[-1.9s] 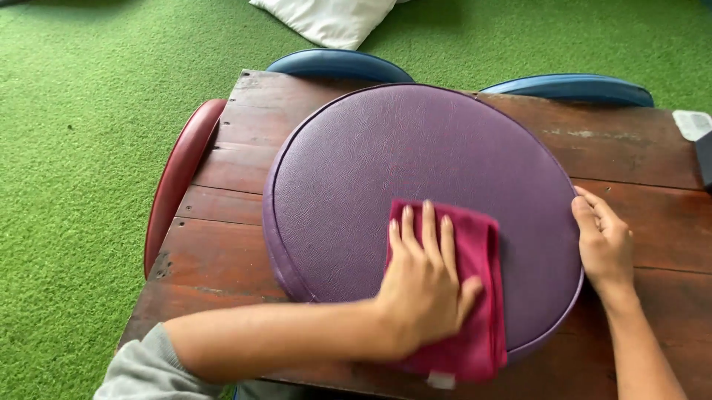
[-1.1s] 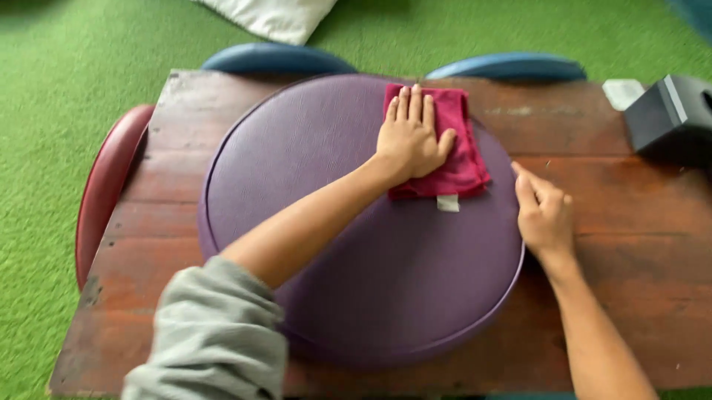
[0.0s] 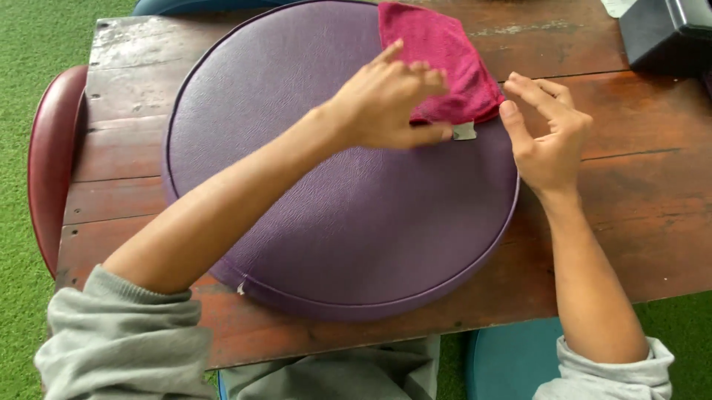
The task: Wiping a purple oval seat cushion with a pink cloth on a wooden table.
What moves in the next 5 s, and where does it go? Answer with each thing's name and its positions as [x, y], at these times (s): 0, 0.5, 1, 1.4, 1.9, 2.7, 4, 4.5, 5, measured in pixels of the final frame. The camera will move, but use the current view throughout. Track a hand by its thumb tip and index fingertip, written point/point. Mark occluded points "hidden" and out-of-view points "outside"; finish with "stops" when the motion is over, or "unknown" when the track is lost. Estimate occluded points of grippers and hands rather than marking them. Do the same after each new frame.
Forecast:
purple seat cushion: [342, 156] [342, 156] [342, 156] [342, 156] [342, 156] [351, 164] [347, 155] [352, 177] [360, 210]
pink cloth: [436, 67] [434, 62] [436, 61] [435, 57] [436, 62] [431, 73] [509, 165] [502, 123] [640, 192]
left hand: [448, 128]/[443, 92] [432, 91]/[422, 103] [428, 111]/[411, 110] [435, 92]/[418, 95] [438, 114]/[428, 106] [229, 132]/[229, 93] [192, 122]/[199, 92] [186, 124]/[198, 97] [191, 123]/[203, 93]
right hand: [507, 101]/[507, 86] [473, 126]/[476, 111] [483, 105]/[484, 102] [476, 112]/[483, 93] [484, 105]/[483, 102] [370, 77]/[386, 34] [471, 170]/[482, 109] [463, 108]/[482, 65] [637, 157]/[633, 132]

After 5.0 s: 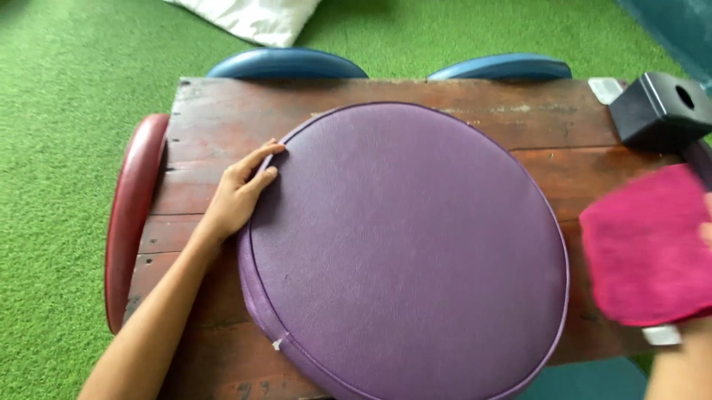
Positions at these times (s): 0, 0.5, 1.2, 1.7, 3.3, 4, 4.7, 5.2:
purple seat cushion: [404, 253] [400, 256] [423, 206] [366, 258] [335, 267] [333, 267] [332, 274] [361, 262]
pink cloth: [652, 247] [598, 206] [598, 206] [598, 206] [621, 217] [641, 250] [638, 243] [633, 242]
left hand: [273, 171]/[284, 146] [266, 209]/[248, 172] [267, 230]/[273, 188] [233, 336]/[293, 270] [225, 293]/[237, 277] [218, 304]/[227, 290] [215, 303]/[224, 290] [250, 312]/[263, 268]
right hand: [646, 216]/[639, 196] [528, 193]/[543, 186] [603, 162]/[629, 152] [616, 184]/[638, 167] [569, 213]/[598, 189] [602, 203]/[610, 213] [628, 202]/[618, 204] [590, 215]/[592, 189]

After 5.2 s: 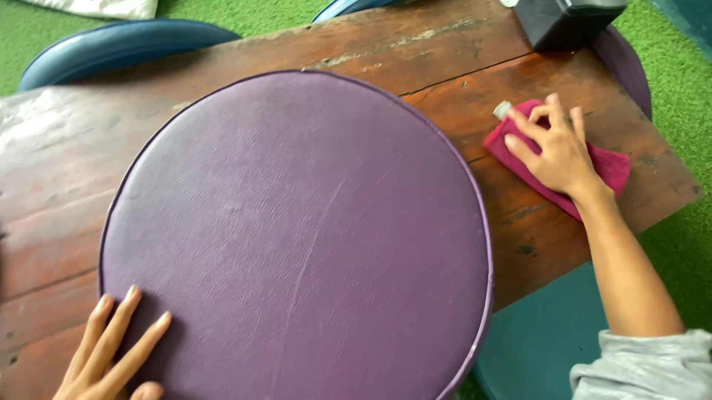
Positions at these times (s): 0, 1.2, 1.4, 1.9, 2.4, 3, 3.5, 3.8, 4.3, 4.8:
purple seat cushion: [296, 256] [296, 277] [300, 274] [304, 224] [302, 214] [303, 217] [294, 226] [301, 226] [297, 222] [302, 228]
pink cloth: [554, 159] [433, 189] [429, 186] [367, 106] [380, 103] [381, 110] [390, 124] [400, 162] [328, 225] [320, 223]
left hand: [157, 380]/[162, 320] outside/[153, 326] [144, 328]/[142, 267] [84, 228]/[93, 177] [74, 213]/[77, 171] [100, 211]/[112, 199] [90, 217]/[110, 203] [99, 213]/[114, 197] [93, 213]/[106, 186] [92, 217]/[103, 181]
right hand: [511, 140]/[509, 111] [421, 201]/[398, 166] [412, 190]/[381, 150] [326, 101]/[311, 63] [350, 97]/[330, 70] [347, 99]/[337, 88] [361, 118]/[337, 85] [364, 155]/[345, 115] [288, 230]/[258, 182] [276, 220]/[251, 193]

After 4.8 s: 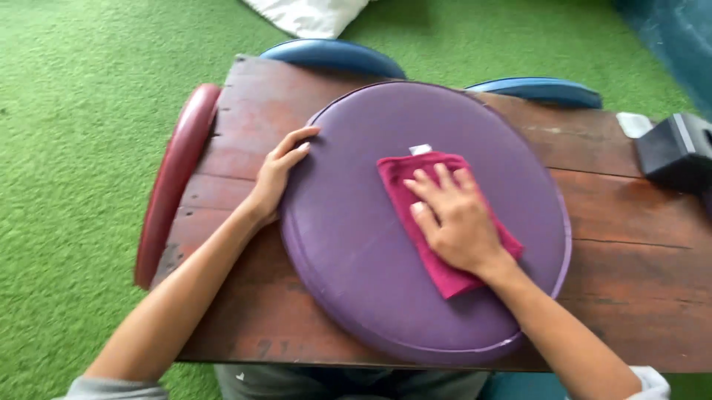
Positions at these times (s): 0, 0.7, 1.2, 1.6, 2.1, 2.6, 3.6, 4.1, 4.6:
purple seat cushion: [425, 222] [437, 221] [430, 218] [445, 220] [425, 229] [435, 225] [429, 209] [426, 204] [421, 204]
pink cloth: [445, 222] [481, 221] [436, 141] [464, 211] [464, 212] [407, 197] [390, 134] [384, 141] [457, 161]
left hand: [308, 147]/[320, 130] [311, 146]/[328, 136] [308, 139]/[323, 125] [340, 169]/[350, 155] [477, 203]/[469, 192] [397, 186]/[400, 190] [428, 146]/[416, 135] [391, 153]/[393, 121] [471, 165]/[465, 157]
right hand: [413, 206]/[403, 180] [448, 219]/[426, 179] [409, 133]/[402, 107] [517, 171]/[498, 146] [562, 180]/[556, 165] [570, 191]/[561, 171] [576, 222]/[569, 206] [557, 192]/[558, 172] [559, 203]/[565, 191]

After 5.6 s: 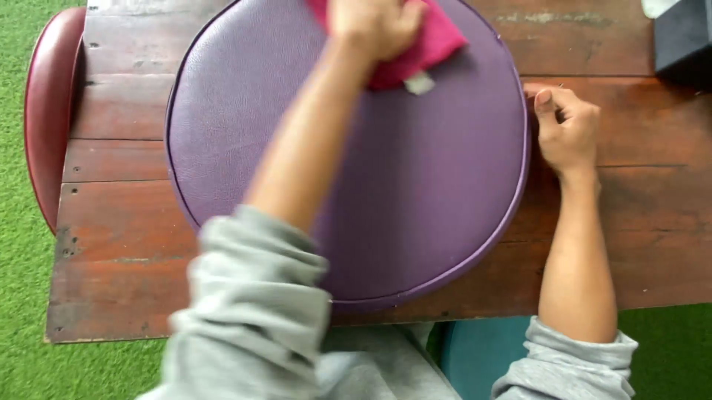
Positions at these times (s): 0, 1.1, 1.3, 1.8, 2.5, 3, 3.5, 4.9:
purple seat cushion: [347, 139] [347, 139] [347, 139] [347, 139] [401, 112] [427, 105] [434, 120] [434, 120]
pink cloth: hidden [343, 1] [469, 55] [259, 125] outside [377, 183] outside [334, 142]
right hand: [536, 91]/[526, 89] [542, 86]/[548, 80] [542, 87]/[549, 77] [543, 81]/[538, 75] [550, 77]/[568, 80] [566, 75]/[602, 42] [602, 76]/[632, 40] [567, 94]/[591, 75]

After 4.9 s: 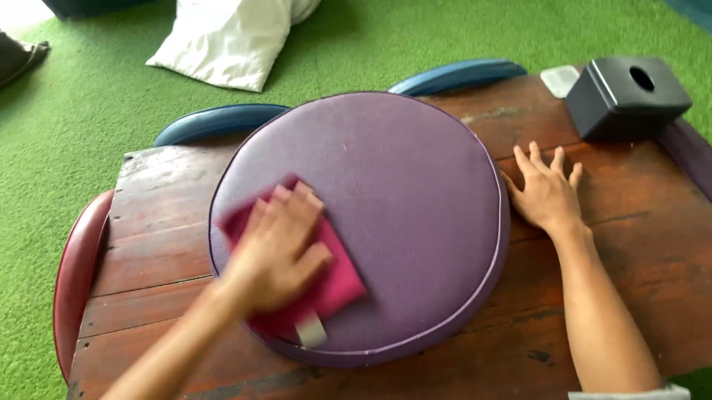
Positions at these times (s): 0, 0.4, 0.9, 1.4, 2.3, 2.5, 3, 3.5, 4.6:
pink cloth: [291, 258] [426, 152] [260, 247] [453, 160] [335, 136] [440, 153] [283, 290] [460, 153] [397, 141]
left hand: [338, 253]/[330, 198] [455, 163]/[457, 117] [296, 240]/[295, 192] [487, 168]/[482, 128] [373, 131]/[341, 100] [469, 156]/[453, 112] [326, 293]/[317, 234] [489, 155]/[480, 121] [430, 139]/[426, 104]
right hand: [499, 173]/[518, 152] [502, 176]/[519, 148] [501, 181]/[519, 151] [508, 173]/[518, 151] [511, 173]/[518, 153] stops

